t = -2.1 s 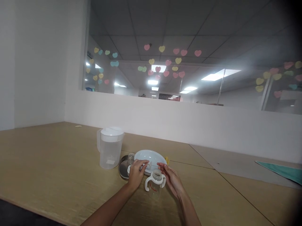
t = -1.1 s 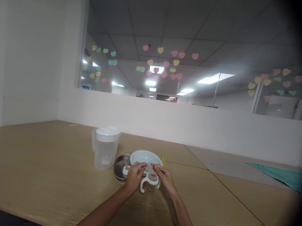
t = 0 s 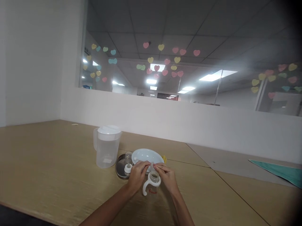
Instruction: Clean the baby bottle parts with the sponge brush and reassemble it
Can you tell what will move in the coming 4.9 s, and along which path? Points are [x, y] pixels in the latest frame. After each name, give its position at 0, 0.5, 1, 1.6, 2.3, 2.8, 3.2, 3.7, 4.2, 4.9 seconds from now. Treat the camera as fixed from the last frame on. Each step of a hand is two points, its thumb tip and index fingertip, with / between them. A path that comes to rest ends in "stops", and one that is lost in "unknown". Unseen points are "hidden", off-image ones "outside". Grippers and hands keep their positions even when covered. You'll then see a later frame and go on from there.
clear baby bottle with white handles: [153, 185] [153, 185] [153, 185] [153, 185] [153, 185] [150, 178] stops
clear bottle straw insert: [151, 166] [153, 161] [156, 162] [146, 155] [147, 144] [144, 152] [143, 154] [148, 162] hidden hidden
thin wire straw brush: [154, 166] [159, 162] [170, 162] [161, 166] hidden hidden hidden hidden hidden [146, 163]
left hand: [148, 164]/[152, 165] [148, 162]/[152, 160] [150, 163]/[155, 161] [145, 155]/[148, 156] [150, 146]/[152, 145] [147, 155]/[147, 153] [146, 157]/[147, 156] [149, 164]/[152, 164] [130, 163]/[132, 160] [127, 160]/[129, 157]
right hand: [154, 167]/[153, 166] [164, 161]/[161, 162] [178, 161]/[175, 162] [173, 165]/[171, 166] [168, 171]/[164, 165] [148, 171]/[154, 163] [147, 169]/[153, 163] [147, 170]/[151, 164] [154, 170]/[155, 164] [160, 170]/[158, 168]

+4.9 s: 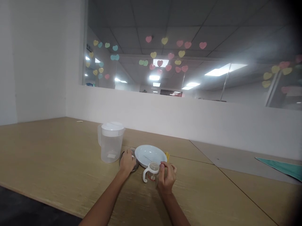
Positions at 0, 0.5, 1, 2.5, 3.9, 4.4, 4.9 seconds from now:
clear baby bottle with white handles: [153, 171] [156, 173] [158, 175] [155, 172] [137, 157] [140, 159] [149, 167]
white screw collar ring: hidden [162, 165] [169, 161] [156, 165] [134, 148] [138, 150] [150, 161]
translucent bottle nipple: hidden hidden hidden [157, 159] [131, 142] [137, 145] [150, 157]
left hand: [131, 156]/[132, 153] [157, 175]/[158, 172] [160, 175]/[161, 173] [158, 171]/[156, 156] [138, 152]/[130, 143] [142, 155]/[135, 144] [151, 170]/[146, 153]
right hand: [163, 166]/[161, 164] [157, 169]/[155, 162] [166, 164]/[164, 158] [157, 165]/[157, 159] unknown

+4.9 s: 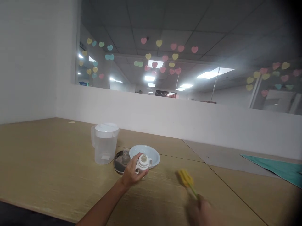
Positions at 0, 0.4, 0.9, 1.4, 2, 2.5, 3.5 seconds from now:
left hand: [145, 169]/[140, 153] [148, 172]/[146, 156] [147, 171]/[144, 152] [147, 169]/[145, 160] [147, 171]/[147, 159] [147, 173]/[145, 159] [148, 173]/[144, 153]

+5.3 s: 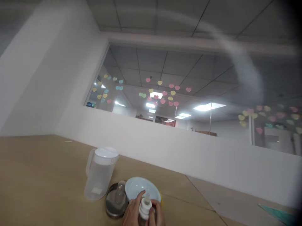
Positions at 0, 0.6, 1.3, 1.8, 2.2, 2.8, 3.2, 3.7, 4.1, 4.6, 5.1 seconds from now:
clear baby bottle with white handles: [143, 217] [141, 210] [143, 212] [143, 213] [141, 214] stops
clear bottle cap: [120, 191] [120, 191] [120, 191] [120, 191] [120, 191] [120, 191] [129, 182] [143, 194] [143, 198] [144, 197] [150, 200]
left hand: [145, 213]/[145, 190] [144, 215]/[142, 184] [144, 221]/[146, 191] [143, 219]/[145, 193] [119, 193]/[120, 180] [119, 197]/[119, 181] [130, 186]/[125, 174] [143, 206]/[144, 190] [143, 206]/[144, 192] [145, 213]/[143, 189] [146, 218]/[143, 188]
right hand: [152, 205]/[149, 201] [145, 201]/[148, 198] [146, 202]/[150, 199] [144, 201]/[148, 198] [141, 202]/[145, 196] [141, 203]/[144, 196] [140, 204]/[149, 190] [141, 206]/[147, 189] [140, 206]/[147, 190] [146, 202]/[147, 191] [146, 199]/[149, 192]

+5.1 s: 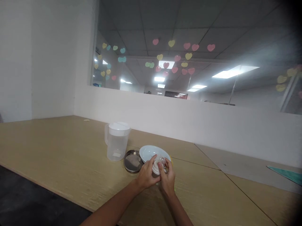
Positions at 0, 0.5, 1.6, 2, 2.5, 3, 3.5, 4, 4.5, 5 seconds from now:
translucent bottle nipple: [160, 164] [161, 165] [155, 160] [155, 160] [154, 159] [155, 160] [155, 160] [157, 161] [157, 160] [156, 158]
clear bottle cap: [163, 164] [167, 162] [168, 160] [171, 160] [173, 160] [166, 161] [162, 159] hidden hidden hidden
right hand: [159, 163]/[162, 158] [164, 166]/[171, 158] [167, 162]/[171, 158] [171, 161]/[173, 159] [172, 159]/[177, 156] [166, 164]/[165, 156] [164, 161]/[163, 154] [154, 165]/[157, 158] [162, 163]/[162, 155] [167, 162]/[169, 155]

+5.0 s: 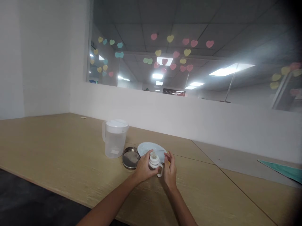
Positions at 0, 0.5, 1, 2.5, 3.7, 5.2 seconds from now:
white screw collar ring: [154, 159] [160, 155] [167, 156] [170, 156] [169, 157] [146, 155]
translucent bottle nipple: [154, 154] [160, 154] [174, 157] [176, 155] [177, 159] [153, 155]
left hand: [157, 168]/[153, 150] [158, 167]/[156, 153] [155, 160]/[157, 160] unknown
right hand: [165, 158]/[167, 151] [158, 158]/[162, 150] [171, 158]/[167, 155] [172, 157]/[173, 153] [178, 158]/[176, 156] [160, 165]/[158, 158]

